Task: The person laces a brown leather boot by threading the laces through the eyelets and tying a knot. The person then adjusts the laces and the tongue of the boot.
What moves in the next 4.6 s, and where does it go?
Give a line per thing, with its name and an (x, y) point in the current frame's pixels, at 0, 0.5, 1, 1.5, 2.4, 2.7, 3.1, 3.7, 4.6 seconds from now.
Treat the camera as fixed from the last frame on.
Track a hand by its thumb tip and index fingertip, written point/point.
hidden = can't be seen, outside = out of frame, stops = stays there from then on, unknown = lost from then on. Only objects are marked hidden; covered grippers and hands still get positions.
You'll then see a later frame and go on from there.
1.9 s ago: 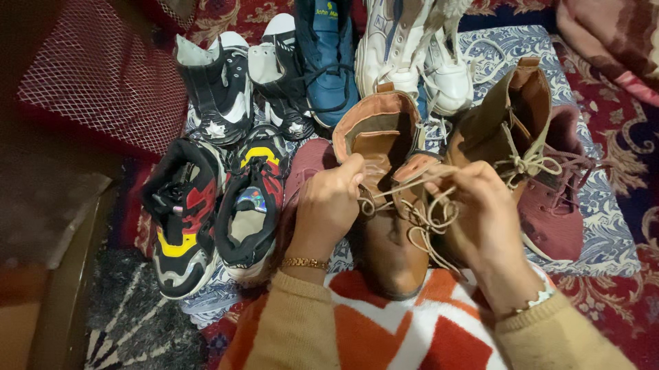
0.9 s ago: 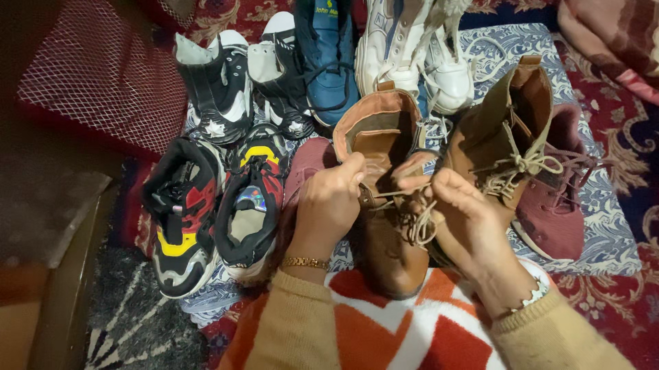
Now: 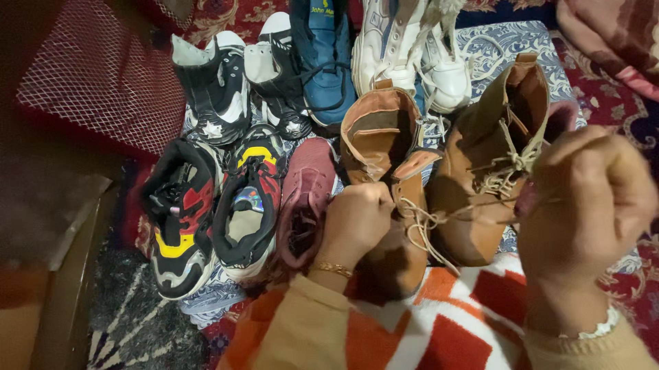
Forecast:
tan bootlace: (438, 219) (407, 217) (404, 205) (404, 201) (401, 199) (403, 202) (393, 194) (390, 190) (368, 178)
left hand: (388, 200)/(387, 202) (378, 191)/(376, 199) (381, 191)/(380, 199) (341, 157)/(339, 171) (342, 154)/(337, 171) (326, 157)/(330, 166) (350, 172)/(363, 171) (346, 180)/(357, 182) (351, 171)/(364, 188)
right hand: (591, 155)/(569, 187) (422, 201)/(423, 202) (445, 181)/(442, 175) (510, 147)/(517, 144) (565, 145)/(576, 140) (489, 154)/(493, 146) (447, 176)/(447, 171) (402, 203)/(403, 196) (400, 207)/(401, 201)

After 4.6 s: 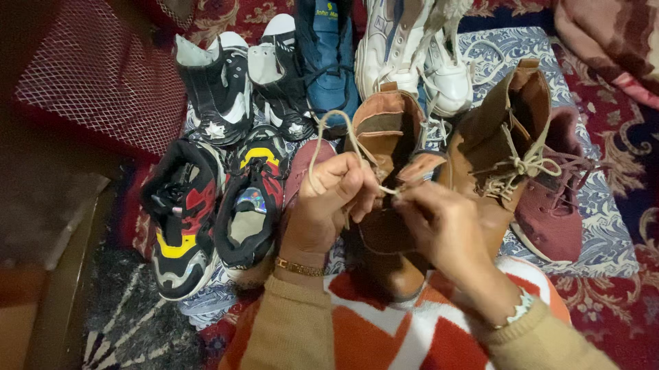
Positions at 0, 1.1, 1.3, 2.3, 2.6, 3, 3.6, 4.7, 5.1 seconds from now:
brown leather boot: (388, 197) (392, 198) (397, 197) (397, 197) (397, 197) (392, 188) (386, 194) outside (539, 28)
tan bootlace: (371, 177) (371, 177) (367, 179) (387, 217) (422, 222) (390, 234) (388, 236) (623, 34) (548, 71)
left hand: (356, 169)/(369, 186) (368, 173)/(372, 189) (358, 171)/(365, 170) (377, 303)/(381, 255) (444, 280)/(436, 257) (377, 184)/(357, 169) (359, 162)/(341, 150) (435, 153)/(437, 147) (432, 156)/(430, 158)
right hand: (402, 206)/(403, 200) (430, 185)/(427, 166) (424, 204)/(436, 195) outside (460, 282)/(454, 253) (416, 225)/(437, 198) (401, 256)/(431, 206) outside/(652, 10) (573, 64)/(558, 64)

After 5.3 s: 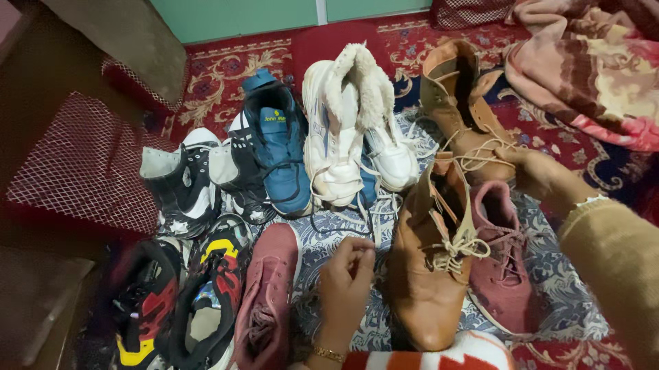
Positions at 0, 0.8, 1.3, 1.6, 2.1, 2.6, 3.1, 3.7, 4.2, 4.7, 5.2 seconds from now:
brown leather boot: (465, 113) (464, 131) stops
brown leather boot: (432, 254) (428, 266) (341, 315) (334, 320) (331, 321) (329, 324) (336, 315) (337, 316) (336, 314) (333, 313) (331, 314)
tan bootlace: (482, 154) (473, 173) stops
tan bootlace: (457, 249) (452, 268) (371, 286) (359, 290) (352, 292) (350, 297) (367, 282) (357, 287) (350, 291) (351, 290) (364, 285)
left hand: (370, 250)/(371, 249) (334, 250)/(341, 252) (300, 254)/(307, 250) (328, 290)/(334, 274) (337, 286)/(338, 277) (338, 283)/(339, 281) (352, 294)/(349, 288) (345, 282)/(344, 285) (338, 279)/(340, 281) (337, 277)/(340, 278) (344, 276)/(345, 278)
right hand: (501, 150)/(487, 156) (464, 227)/(476, 218) (376, 257)/(368, 255) (360, 254)/(350, 249) (357, 304)/(363, 285) (360, 305)/(346, 286) (366, 278)/(362, 263) (377, 301)/(383, 285) (372, 300)/(371, 282) (348, 322)/(350, 315) (346, 327)/(351, 320)

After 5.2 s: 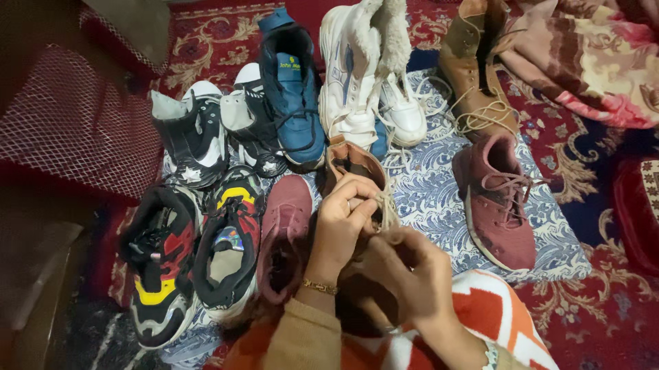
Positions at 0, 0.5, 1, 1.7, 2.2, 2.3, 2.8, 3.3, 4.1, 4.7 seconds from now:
tan bootlace: (386, 216) (379, 235) (375, 230) (379, 212) (387, 197) (387, 195) (384, 204) (385, 212) (384, 220) (382, 232)
right hand: (377, 246)/(380, 242) (357, 333)/(370, 339) (356, 344)/(364, 348) (384, 206)/(397, 210) (405, 155)/(408, 171) (396, 152)/(399, 165) (388, 218)/(401, 206) (394, 236)/(401, 227) (381, 237)/(387, 238) (384, 312)/(379, 294)

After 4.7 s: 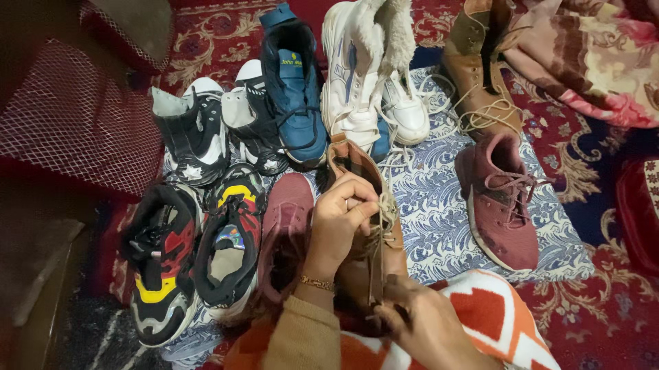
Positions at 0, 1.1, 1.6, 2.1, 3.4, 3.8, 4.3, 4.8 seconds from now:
tan bootlace: (382, 231) (380, 230) (379, 223) (402, 212) (387, 210) (360, 174) (366, 196) (360, 190)
left hand: (375, 205)/(373, 206) (371, 205)/(370, 207) (368, 219)/(367, 219) (361, 223)/(359, 225) (390, 223)/(368, 216) (380, 210)/(372, 207) (367, 209)/(372, 209) (369, 207)/(374, 207)
right hand: (383, 312)/(379, 294) (416, 304)/(408, 281) (386, 227)/(386, 217) (451, 211)/(450, 207) (398, 205)/(396, 188) (385, 164)/(371, 125) (392, 210)/(396, 202) (408, 198)/(403, 195)

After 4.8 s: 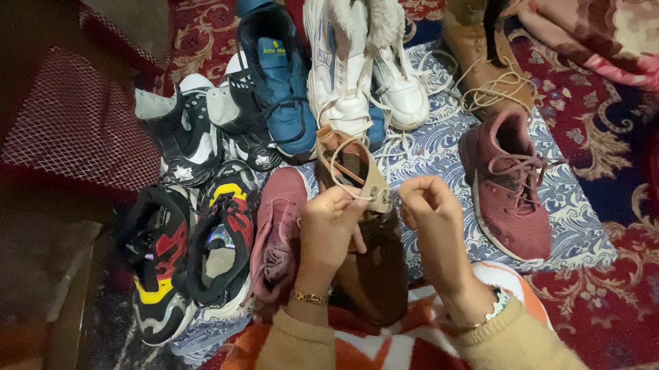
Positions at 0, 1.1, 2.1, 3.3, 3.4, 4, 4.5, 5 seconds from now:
tan bootlace: (352, 183) (380, 188) (361, 178) (403, 209) (402, 196) (358, 183) (366, 190) (357, 187)
left hand: (362, 201)/(368, 200) (352, 194)/(356, 196) (353, 195)/(357, 197) (348, 193)/(353, 193) (347, 195)/(351, 195) (347, 193)/(352, 193) (364, 198)/(363, 203) (360, 197)/(362, 198)
right hand: (402, 190)/(398, 187) (414, 180)/(412, 182) (375, 195)/(382, 189) (450, 150)/(452, 144) (454, 124)/(455, 116) (384, 188)/(386, 182) (385, 208)/(390, 198) (396, 188)/(401, 190)

